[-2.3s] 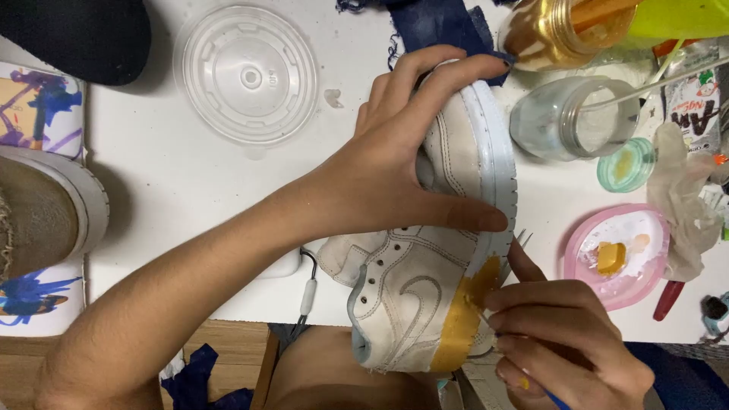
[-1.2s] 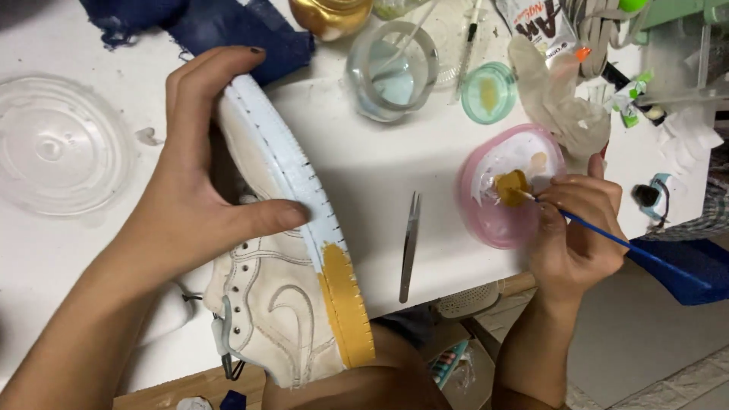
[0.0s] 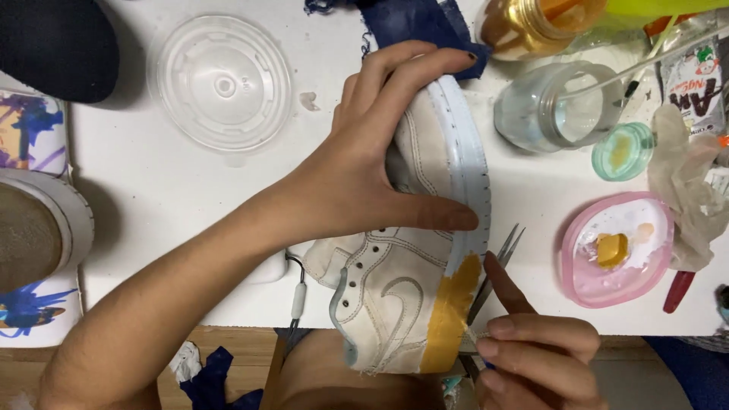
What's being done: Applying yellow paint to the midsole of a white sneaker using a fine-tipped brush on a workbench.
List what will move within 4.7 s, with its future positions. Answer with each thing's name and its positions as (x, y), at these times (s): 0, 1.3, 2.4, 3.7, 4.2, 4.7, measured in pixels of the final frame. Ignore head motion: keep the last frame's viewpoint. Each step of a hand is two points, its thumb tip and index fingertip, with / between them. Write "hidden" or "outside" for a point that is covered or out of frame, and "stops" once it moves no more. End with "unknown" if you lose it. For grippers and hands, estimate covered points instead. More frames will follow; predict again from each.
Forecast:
white sneaker with partly yellow midsole: (415, 233) (406, 236) (406, 237) (408, 236) (413, 242) (413, 274)
blue fine-tipped paintbrush: (492, 369) (474, 359) (476, 364) (474, 385) outside outside
left hand: (472, 230)/(471, 61) (474, 232)/(471, 64) (477, 230)/(468, 63) (478, 228)/(467, 65) (473, 215)/(455, 49) (419, 238)/(442, 136)
right hand: (493, 379)/(488, 372) (464, 391)/(468, 364) (470, 364)/(466, 366) (472, 402)/(468, 400) outside outside

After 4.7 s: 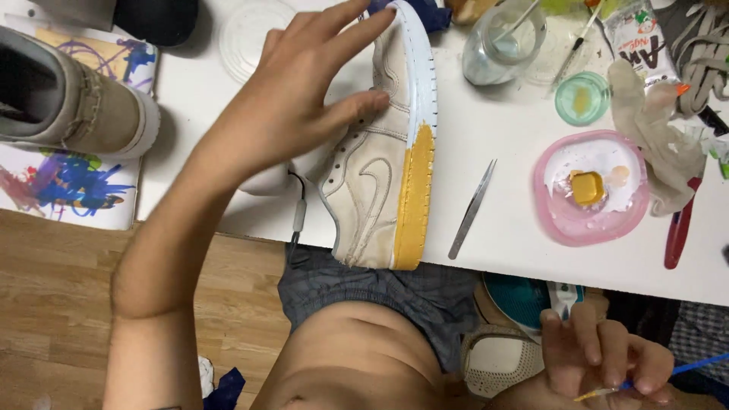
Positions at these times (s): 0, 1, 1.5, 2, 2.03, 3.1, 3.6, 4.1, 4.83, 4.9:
white sneaker with partly yellow midsole: (382, 139) (330, 180) (318, 207) (373, 201) (378, 200) (433, 174) (432, 173) (420, 174) (422, 162) (421, 163)
blue fine-tipped paintbrush: (674, 371) (646, 335) (637, 346) outside outside (688, 235) (591, 262) (583, 192) (543, 206) (546, 205)
left hand: (383, 102)/(389, 9) (286, 204)/(249, 221) (285, 210)/(229, 212) (308, 172)/(302, 193) (311, 176)/(315, 186) (359, 191)/(347, 212) (361, 197)/(373, 186) (345, 192)/(356, 182) stops
right hand: (665, 391)/(646, 395) (621, 341)/(605, 343) (632, 343)/(609, 353) outside/(719, 301) outside/(713, 279) (686, 226)/(677, 229) (588, 263)/(556, 261) (539, 194)/(531, 200) (510, 200)/(503, 208) (517, 197)/(506, 207)

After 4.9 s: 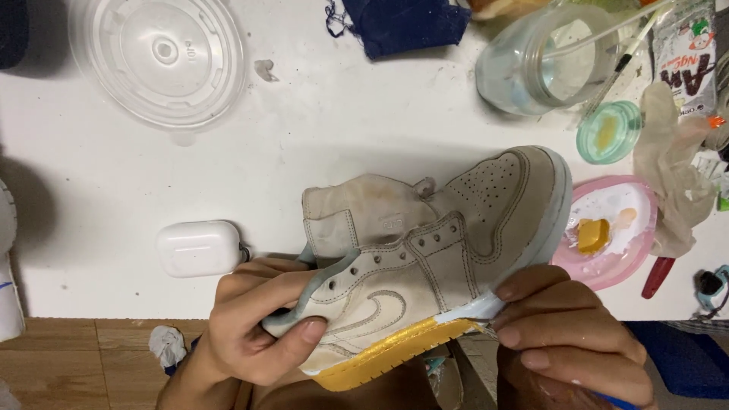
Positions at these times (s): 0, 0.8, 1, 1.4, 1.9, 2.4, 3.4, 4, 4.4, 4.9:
white sneaker with partly yellow midsole: (424, 265) (422, 264) (407, 267) (386, 264) (398, 264) (420, 265) stops
blue fine-tipped paintbrush: (598, 395) (548, 389) outside outside (724, 309) (556, 377) (544, 361) (547, 358) (545, 365) (510, 381)
left hand: (320, 325)/(332, 281) (319, 325)/(334, 281) (314, 326)/(314, 280) (293, 319)/(292, 277) (306, 321)/(307, 279) (321, 323)/(328, 293) stops
right hand: (560, 375)/(535, 356) (529, 388)/(519, 371) (718, 336)/outside (652, 254)/(654, 260) (693, 279)/(704, 289) (576, 403)/(581, 386) (557, 372)/(567, 365) (590, 386)/(568, 361) (563, 391)/(566, 367) (524, 402)/(513, 389)

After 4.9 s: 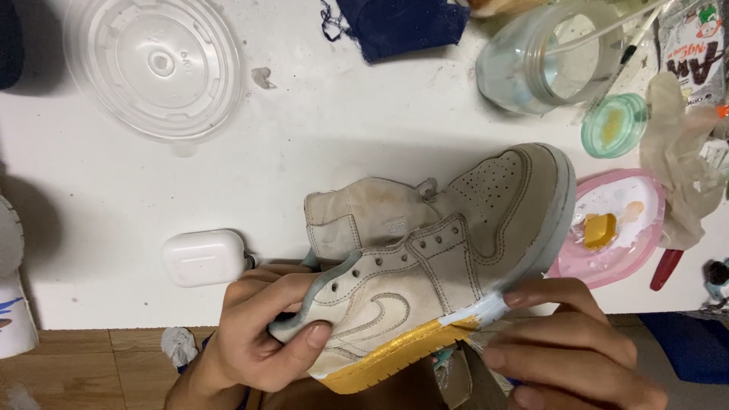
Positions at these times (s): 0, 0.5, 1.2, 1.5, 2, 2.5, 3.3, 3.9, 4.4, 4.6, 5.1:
blue fine-tipped paintbrush: (518, 382) (535, 367) (533, 373) (519, 375) (515, 377) (538, 375) (508, 369) (510, 373) (607, 379) (605, 375) (599, 376)
right hand: (533, 403)/(522, 390) (532, 388)/(549, 370) (530, 387)/(528, 370) (517, 391)/(524, 384) (513, 393)/(519, 391) (539, 387)/(549, 381) (508, 375)/(496, 355) (516, 387)/(504, 358) (555, 358)/(572, 345) (539, 356)/(548, 340) (537, 359)/(545, 343)

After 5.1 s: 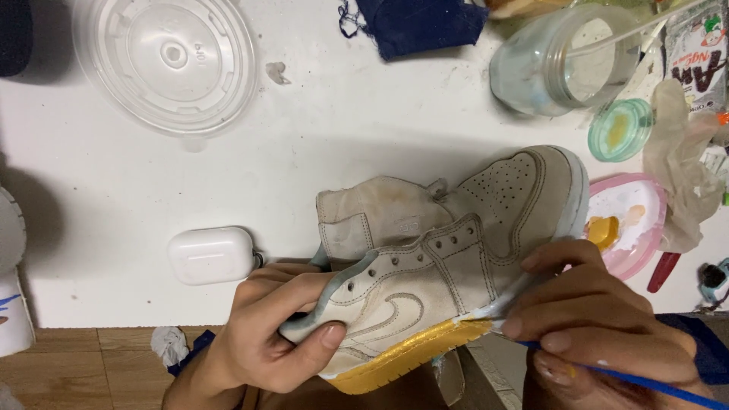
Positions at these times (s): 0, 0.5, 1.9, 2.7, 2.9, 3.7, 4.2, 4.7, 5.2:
white sneaker with partly yellow midsole: (436, 264) (435, 264) (434, 267) (442, 274) (443, 276) (446, 278) stops
blue fine-tipped paintbrush: (615, 375) (617, 374) (618, 364) (622, 383) (624, 377) (624, 382) (618, 395) (628, 397) (630, 402)
left hand: (339, 329)/(350, 291) (340, 327)/(351, 291) (351, 344)/(362, 294) (358, 357)/(376, 302) (363, 359)/(377, 302) (368, 364)/(384, 308) (373, 370)/(388, 311) (378, 370)/(393, 315) (376, 369)/(390, 308)
right hand: (553, 358)/(560, 342) (560, 361)/(576, 344) (548, 350)/(555, 336) (553, 360)/(554, 343) (553, 344)/(564, 342) (548, 345)/(559, 342) (532, 370)/(537, 349) (568, 369)/(578, 357) (566, 377)/(576, 357)

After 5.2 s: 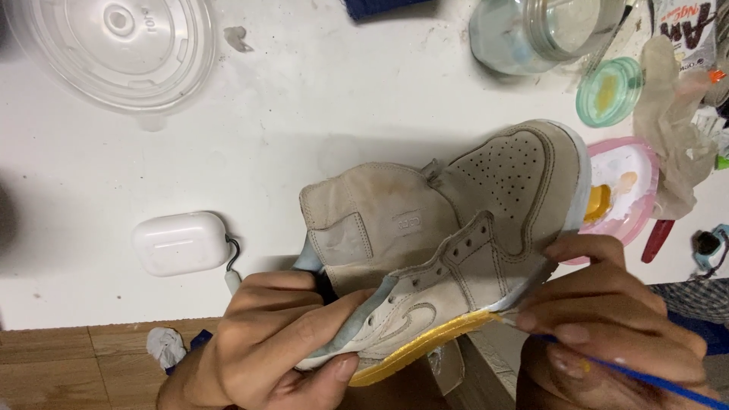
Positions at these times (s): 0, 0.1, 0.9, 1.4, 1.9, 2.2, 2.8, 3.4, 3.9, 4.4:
blue fine-tipped paintbrush: (624, 371) (633, 370) (632, 377) (595, 383) (594, 370) (593, 376) (591, 387) (579, 390) (530, 384) (505, 409)
right hand: (557, 349)/(567, 329) (598, 368)/(615, 342) (575, 354)/(588, 343) (574, 372)/(596, 361) (579, 361)/(602, 364) (569, 371)/(585, 353) (561, 369)/(573, 355) (539, 374)/(551, 354) (528, 394)/(549, 388) outside

